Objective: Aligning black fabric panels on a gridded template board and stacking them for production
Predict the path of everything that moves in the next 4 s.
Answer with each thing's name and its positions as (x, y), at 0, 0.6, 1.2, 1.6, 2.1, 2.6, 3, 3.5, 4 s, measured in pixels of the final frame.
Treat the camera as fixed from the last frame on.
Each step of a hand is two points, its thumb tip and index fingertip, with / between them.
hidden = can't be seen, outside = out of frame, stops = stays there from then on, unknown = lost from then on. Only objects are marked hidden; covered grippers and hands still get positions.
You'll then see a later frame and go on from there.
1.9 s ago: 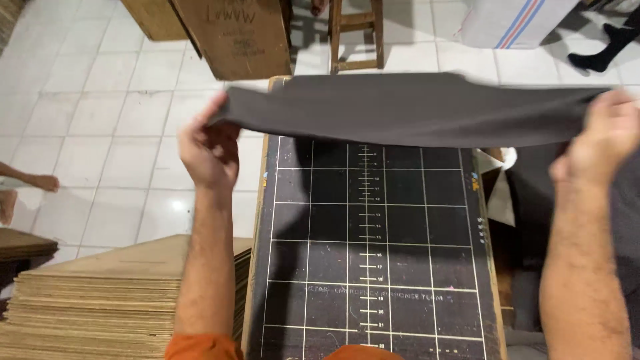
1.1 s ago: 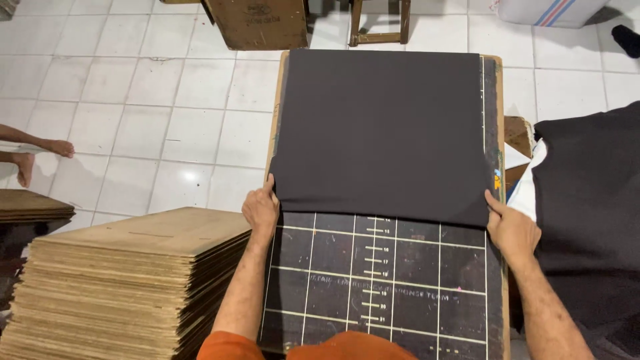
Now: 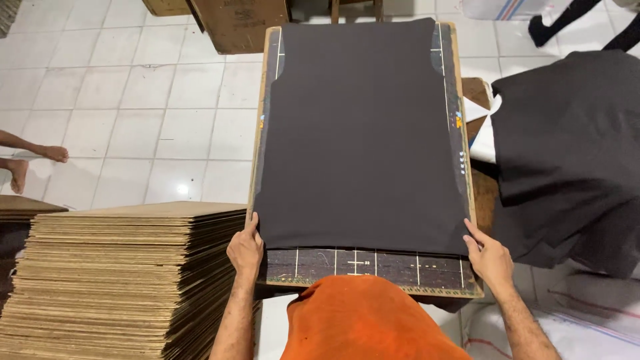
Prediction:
black fabric shirt panel: (362, 138) (362, 147) (360, 159) (361, 165) (360, 174) stops
left hand: (251, 231)/(256, 215) (251, 249)/(254, 232) (247, 267)/(251, 247) (247, 276)/(250, 256) (245, 288)/(249, 266) (247, 289)/(234, 270) (247, 292)/(232, 273) (248, 293)/(234, 275) (247, 295)/(228, 278)
right hand: (468, 239)/(466, 221) (472, 262)/(479, 239) (469, 285)/(479, 266) (469, 293)/(482, 277) (470, 307)/(482, 284) (466, 316)/(476, 289) (465, 320)/(479, 296) (465, 318)/(484, 295) (464, 313)/(487, 294)

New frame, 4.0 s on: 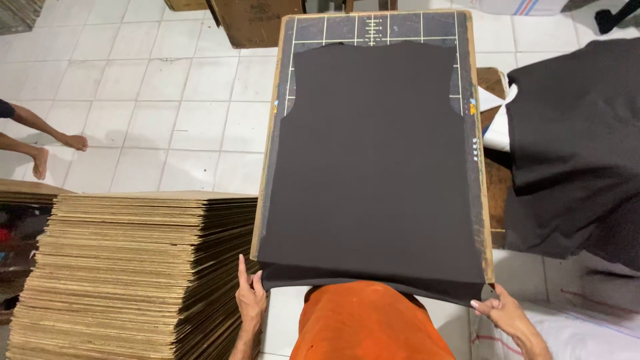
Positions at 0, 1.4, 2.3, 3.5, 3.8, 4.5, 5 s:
left hand: (258, 274)/(240, 256) (352, 231)/(342, 205) (349, 220)/(340, 195) (337, 65)/(320, 45) (417, 118)/(410, 96) (458, 194)/(472, 178) (455, 263)/(472, 242)
right hand: (474, 301)/(497, 285) (460, 128)/(461, 122) (457, 84)/(466, 82) (479, 44)/(484, 45) (464, 118)/(471, 116) (476, 184)/(497, 171) (466, 264)/(498, 244)

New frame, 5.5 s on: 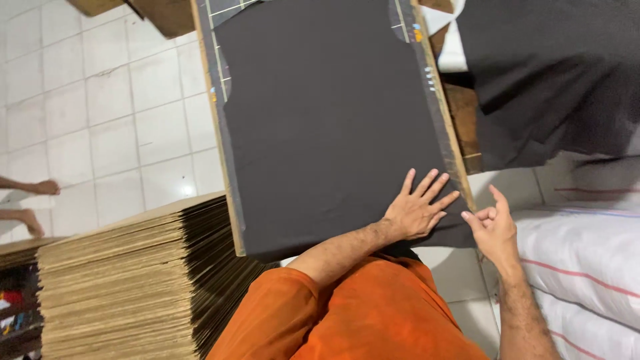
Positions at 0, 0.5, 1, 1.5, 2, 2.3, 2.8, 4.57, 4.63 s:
gridded template board: (140, 217) (140, 217) (140, 217) (140, 217) (140, 217) (135, 218) (140, 217) (74, 168) (80, 181)
left hand: (445, 216)/(458, 193) (449, 260)/(471, 229) (292, 210)/(268, 192) (286, 256)/(284, 244) (166, 349)/(152, 355) (178, 339)/(145, 357) (180, 334)/(140, 353) outside outside
right hand: (467, 214)/(492, 187) (491, 217)/(512, 202) (465, 193)/(476, 177) (281, 237)/(272, 213) (188, 268)/(183, 267) (157, 229)/(162, 225) (135, 220)/(145, 213) (134, 259)/(129, 242) (175, 232)/(181, 224)

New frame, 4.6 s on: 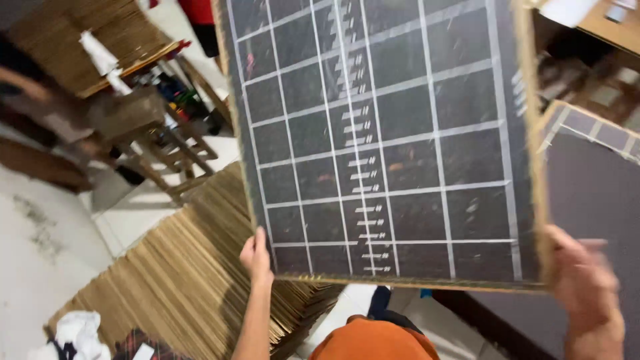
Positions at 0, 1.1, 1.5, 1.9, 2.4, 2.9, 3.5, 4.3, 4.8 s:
gridded template board: (380, 125) (559, 244) (558, 243) (562, 245) (565, 244) (568, 245) (563, 254) (565, 266) (558, 249)
left hand: (262, 227)/(266, 232) (448, 240)/(431, 233) (445, 248)/(432, 233) (438, 249)/(429, 233) (437, 233)/(426, 244) (441, 234)/(427, 247) (437, 236)/(425, 245) (446, 239)/(430, 228) (557, 353)/(565, 320)
right hand: (584, 241)/(535, 231) outside outside outside outside outside outside outside outside

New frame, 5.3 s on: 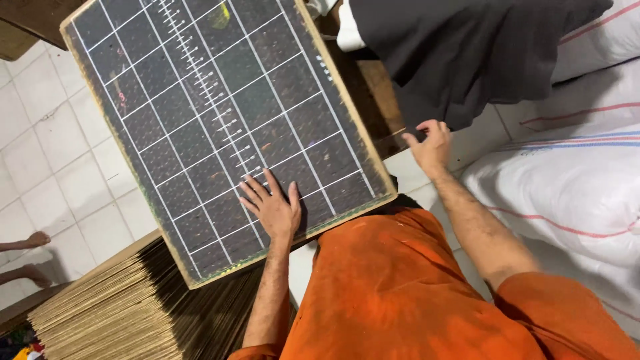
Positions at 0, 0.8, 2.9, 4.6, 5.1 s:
black fabric shirt panel: (470, 45) (477, 27) outside (88, 98) (190, 44)
left hand: (295, 184)/(266, 169) (297, 168)/(273, 159) (335, 37)/(347, 54) outside (106, 147)/(115, 156)
right hand: (409, 136)/(420, 129) (434, 130)/(434, 118) outside unknown

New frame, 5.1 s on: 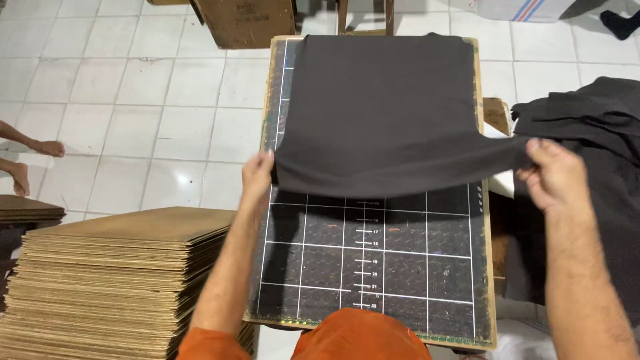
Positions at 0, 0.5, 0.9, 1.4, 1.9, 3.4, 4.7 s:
black fabric shirt panel: (385, 115) (396, 43) (378, 102) (371, 160) (374, 185) (370, 216) (368, 222)
left hand: (269, 150)/(271, 161) (244, 49)/(249, 67) (270, 157)/(273, 141) (257, 238)/(259, 222) (252, 279)/(256, 261) (242, 320)/(229, 301) (243, 333)/(228, 317)
right hand: (532, 142)/(536, 140) (543, 78)/(553, 74) (487, 169)/(479, 146) (486, 280)/(477, 247) (489, 317)/(479, 289) outside/(500, 335) outside/(487, 349)

